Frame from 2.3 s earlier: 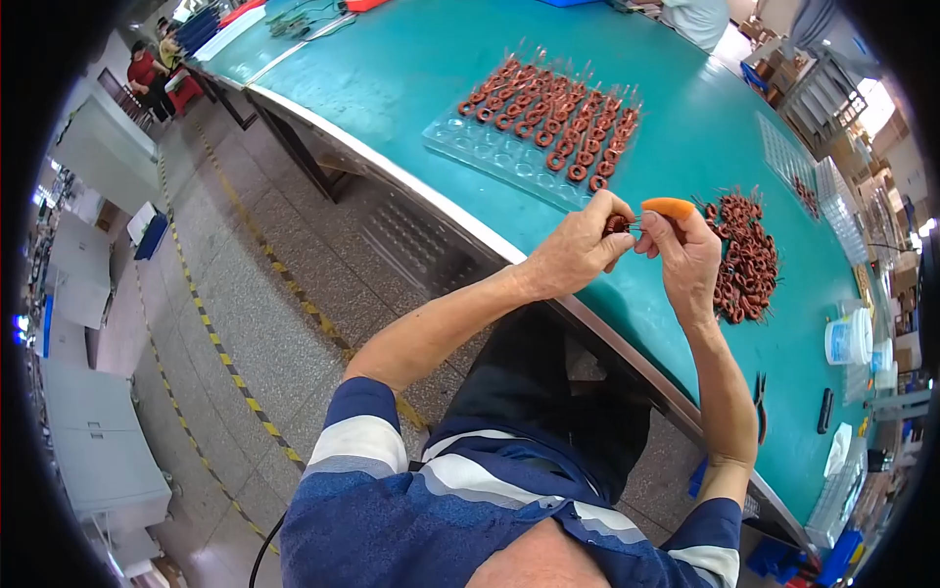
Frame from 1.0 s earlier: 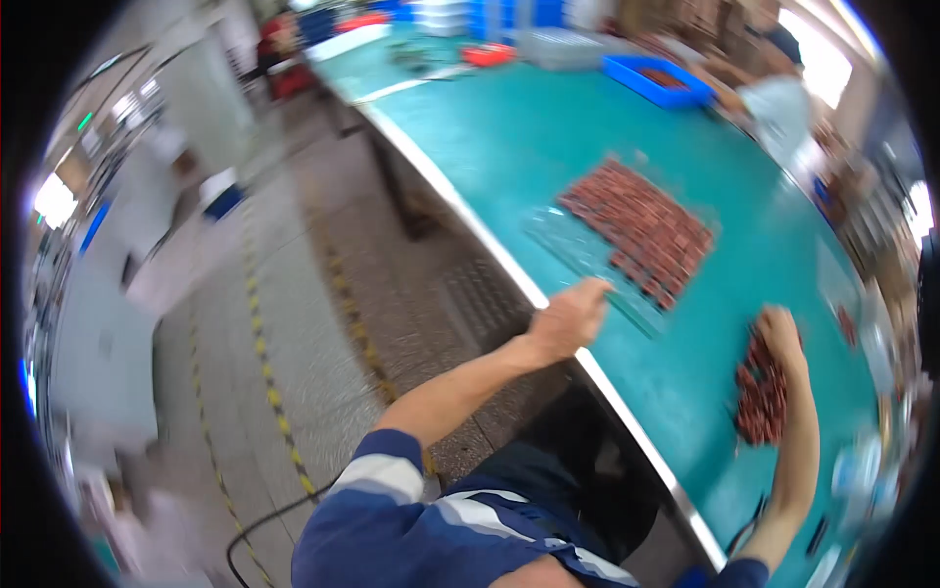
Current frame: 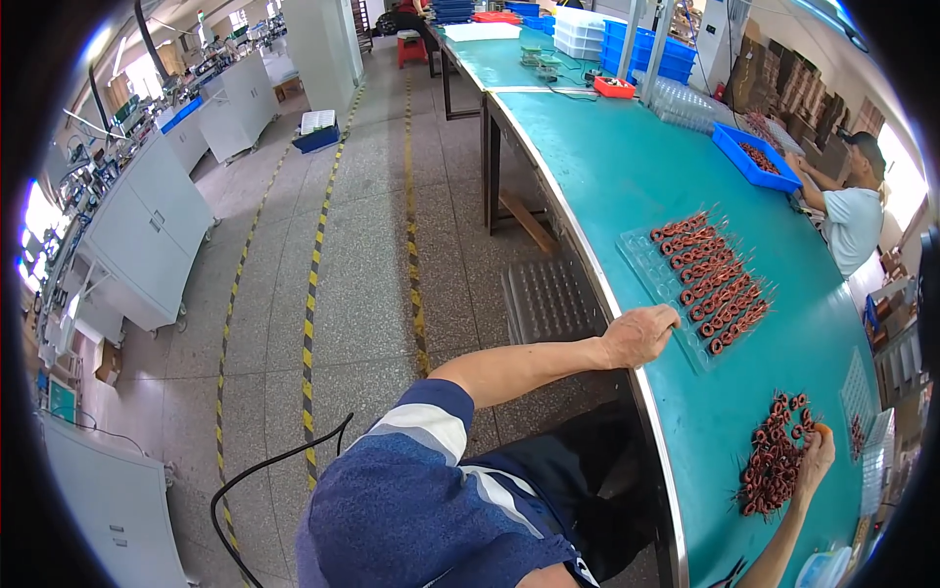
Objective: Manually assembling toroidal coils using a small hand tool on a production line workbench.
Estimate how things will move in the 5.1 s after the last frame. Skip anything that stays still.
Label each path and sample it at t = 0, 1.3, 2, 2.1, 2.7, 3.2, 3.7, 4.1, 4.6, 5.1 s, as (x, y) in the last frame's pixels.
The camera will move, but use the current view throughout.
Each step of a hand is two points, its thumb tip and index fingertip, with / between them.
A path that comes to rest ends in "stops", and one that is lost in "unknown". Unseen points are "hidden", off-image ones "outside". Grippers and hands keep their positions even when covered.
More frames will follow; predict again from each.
copper toroidal coil: (806, 428) (764, 425) (777, 426) (770, 426) (767, 416) (764, 395) (756, 411) (761, 400) (761, 410) (763, 409)
left hand: (671, 333)/(675, 328) (771, 416)/(764, 431) (783, 409)/(772, 426) (783, 405)/(774, 423) (773, 421)/(771, 423) (769, 403)/(774, 397) (761, 418)/(764, 412) (759, 412)/(763, 404) (772, 405)/(757, 416) (766, 416)/(763, 417)
right hand: (821, 433)/(817, 429) (775, 424)/(779, 414) (786, 425)/(787, 425) (785, 424)/(789, 423) (786, 428)/(776, 420) (783, 414)/(762, 406) (779, 431)/(763, 430) (779, 421)/(762, 420) (776, 422)/(778, 414) (776, 422)/(767, 425)

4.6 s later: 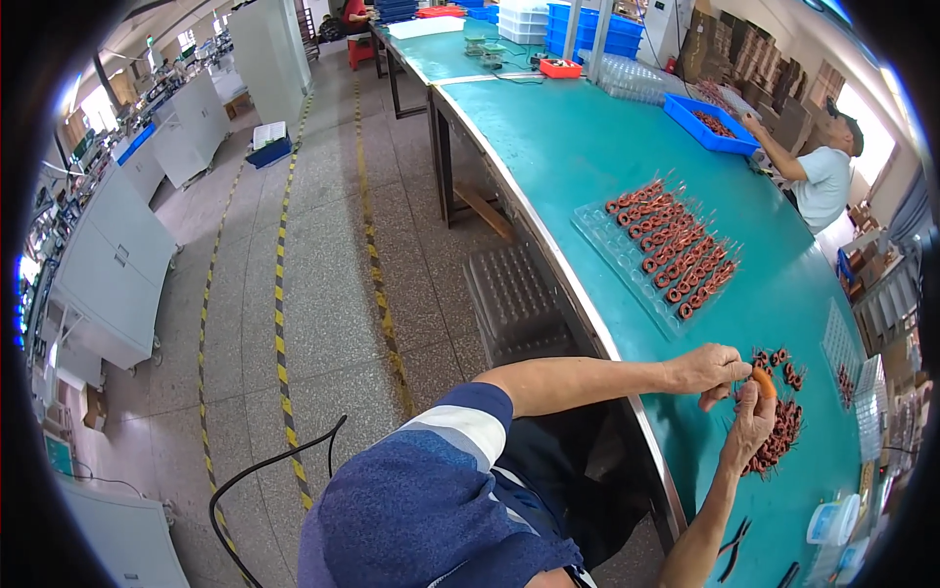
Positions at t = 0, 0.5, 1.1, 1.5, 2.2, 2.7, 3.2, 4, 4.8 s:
copper toroidal coil: (737, 373) (739, 372) (746, 382) (760, 377) (753, 381) (739, 376) (733, 385) (739, 388) (704, 358)
left hand: (747, 368)/(733, 379) (742, 379)/(740, 381) (748, 368)/(747, 376) (751, 383)/(753, 370) (755, 385)/(752, 383) (735, 372)/(738, 373) (726, 386)/(724, 392) (730, 378)/(729, 392) (706, 374)/(707, 364)
right hand: (754, 384)/(756, 375) (754, 384)/(745, 387) (766, 383)/(755, 377) (768, 385)/(757, 382) (767, 391)/(756, 404) (746, 381)/(737, 387) (741, 383)/(736, 383) (742, 385)/(745, 378) (724, 366)/(723, 361)

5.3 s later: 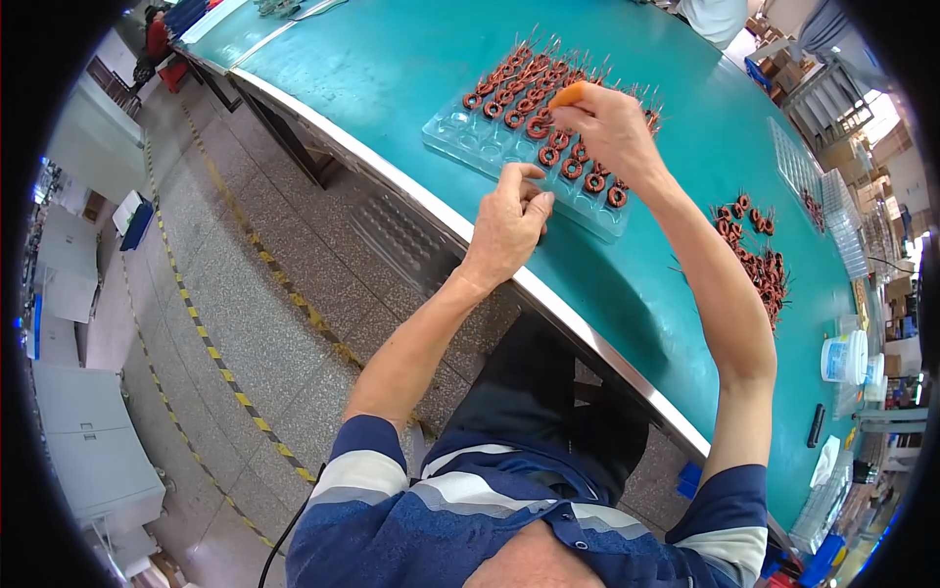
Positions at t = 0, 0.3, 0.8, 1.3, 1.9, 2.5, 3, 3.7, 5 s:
copper toroidal coil: (540, 118) (542, 137) (536, 146) stops
copper toroidal coil: hidden hidden (698, 273) (698, 273) (692, 269) (684, 288) (697, 313) (705, 294) (667, 274)
left hand: (548, 196)/(541, 179) (553, 197)/(553, 187) (542, 214)/(542, 211) (538, 205)/(539, 204) (543, 203)/(546, 202) (675, 285)/(676, 276) (695, 288)/(701, 294) (703, 276)/(705, 280) (663, 267)/(659, 268)
right hand: (563, 113)/(561, 106) (551, 119)/(554, 109) (764, 198)/(775, 200) (746, 231)/(749, 223) (676, 273)/(681, 236) (701, 272)/(697, 250) (712, 299)/(722, 300) (727, 260)/(711, 266) (707, 264)/(682, 265)

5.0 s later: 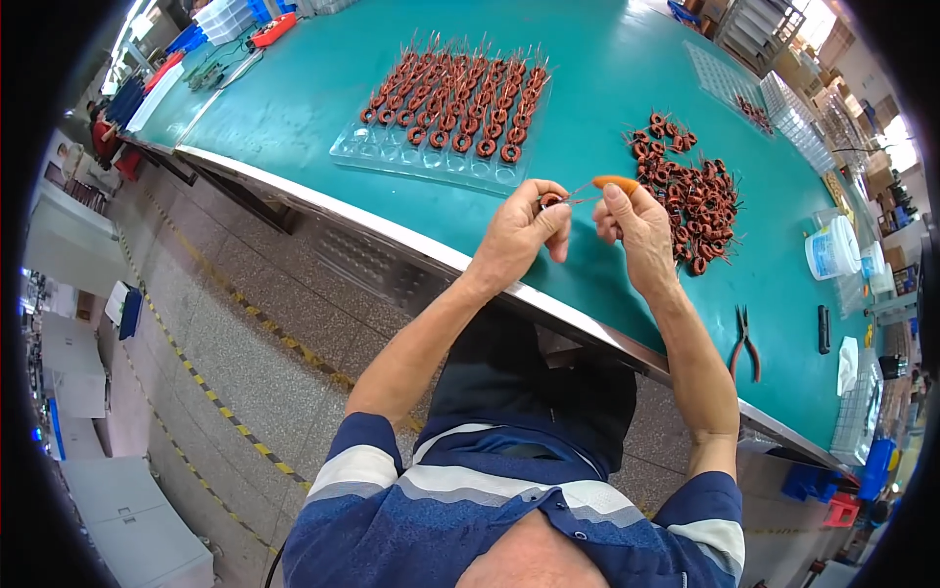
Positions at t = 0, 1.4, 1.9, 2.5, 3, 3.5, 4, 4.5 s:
copper toroidal coil: (551, 203) (538, 200) (562, 209) (556, 214) (551, 215) (512, 210) (393, 130) (397, 131)
left hand: (563, 202)/(565, 205) (556, 198)/(563, 200) (571, 223)/(572, 194) (568, 237)/(559, 210) (554, 208)/(563, 202) (520, 210)/(529, 197) (431, 183)/(429, 171) (424, 185)/(423, 174)
right hand: (614, 185)/(594, 197) (617, 184)/(601, 195) (594, 198)/(583, 217) (582, 213)/(593, 229) (589, 206)/(584, 210) (544, 185)/(541, 181) (401, 104)/(403, 98) (608, 169)/(608, 136)

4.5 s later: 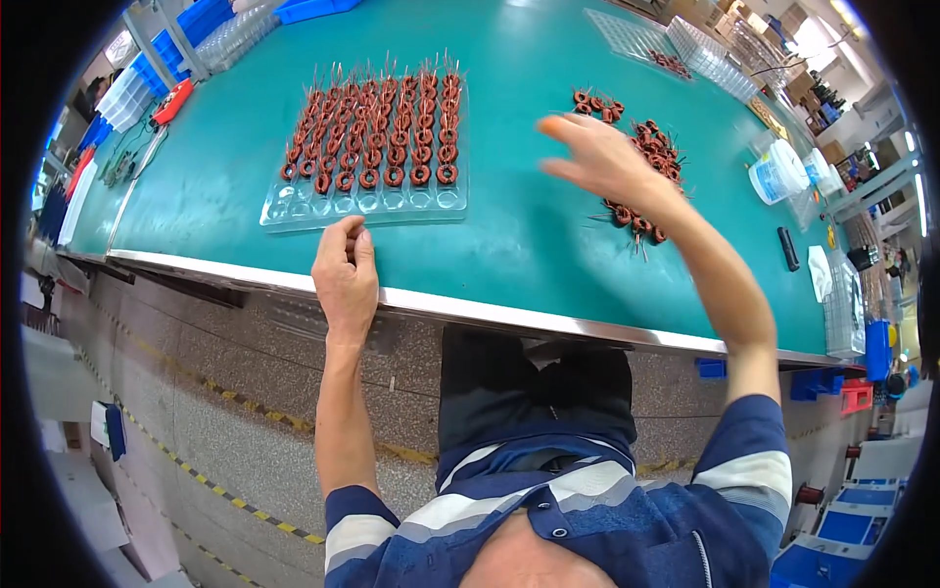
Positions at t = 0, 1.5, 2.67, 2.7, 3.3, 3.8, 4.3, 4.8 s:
copper toroidal coil: hidden (587, 157) (580, 161) (580, 163) (569, 166) (545, 169) (536, 185) (527, 199)
left hand: (365, 231)/(361, 219) (582, 151)/(582, 153) (585, 165)/(581, 147) (585, 165)/(581, 147) (576, 166)/(574, 166) (562, 176)/(563, 156) (568, 207)/(565, 181) (523, 193)/(538, 196)
right hand: (548, 163)/(540, 129) (601, 149)/(595, 134) (587, 177)/(601, 178) (591, 175)/(605, 175) (592, 159)/(580, 164) (579, 159)/(558, 168) (599, 171)/(576, 177) (569, 192)/(560, 169)

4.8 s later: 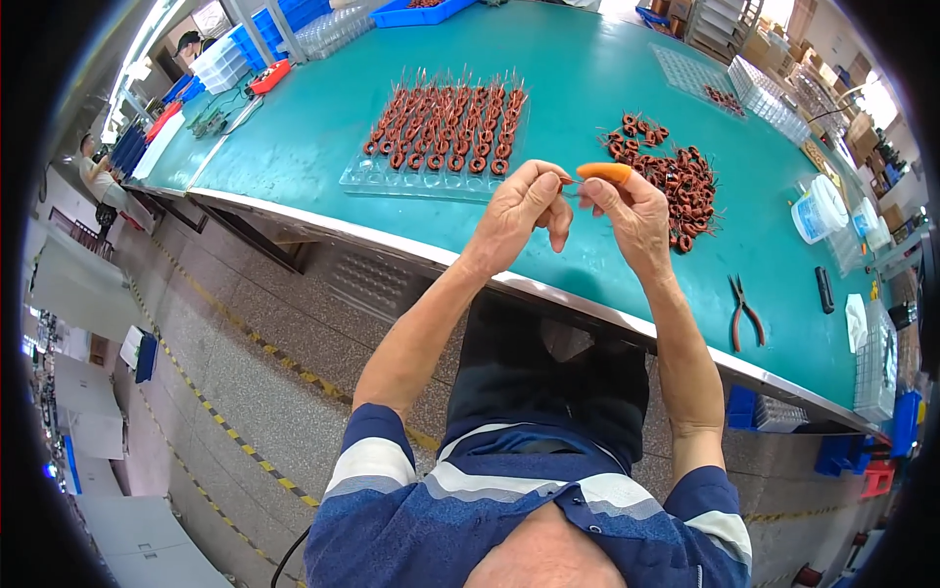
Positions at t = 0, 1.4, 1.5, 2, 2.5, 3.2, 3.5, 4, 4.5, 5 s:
copper toroidal coil: (555, 182) (562, 192) (567, 197) (556, 192) (563, 198) (561, 199) (569, 197) (563, 198) (553, 206) (534, 206)
left hand: (550, 174)/(567, 183) (580, 208)/(563, 184) (582, 206)/(567, 191) (566, 194)/(565, 180) (581, 211)/(573, 184) (574, 203)/(574, 175) (580, 206)/(582, 180) (572, 202)/(580, 202) (550, 205)/(560, 212) (531, 205)/(544, 213)
right hand: (591, 181)/(588, 164) (587, 187)/(591, 198) (592, 187)/(595, 197) (593, 184)/(586, 189) (588, 183)/(586, 184) (594, 206)/(589, 201) (604, 204)/(595, 200) (579, 207)/(584, 204) (579, 210)/(595, 168) (557, 193)/(565, 175)

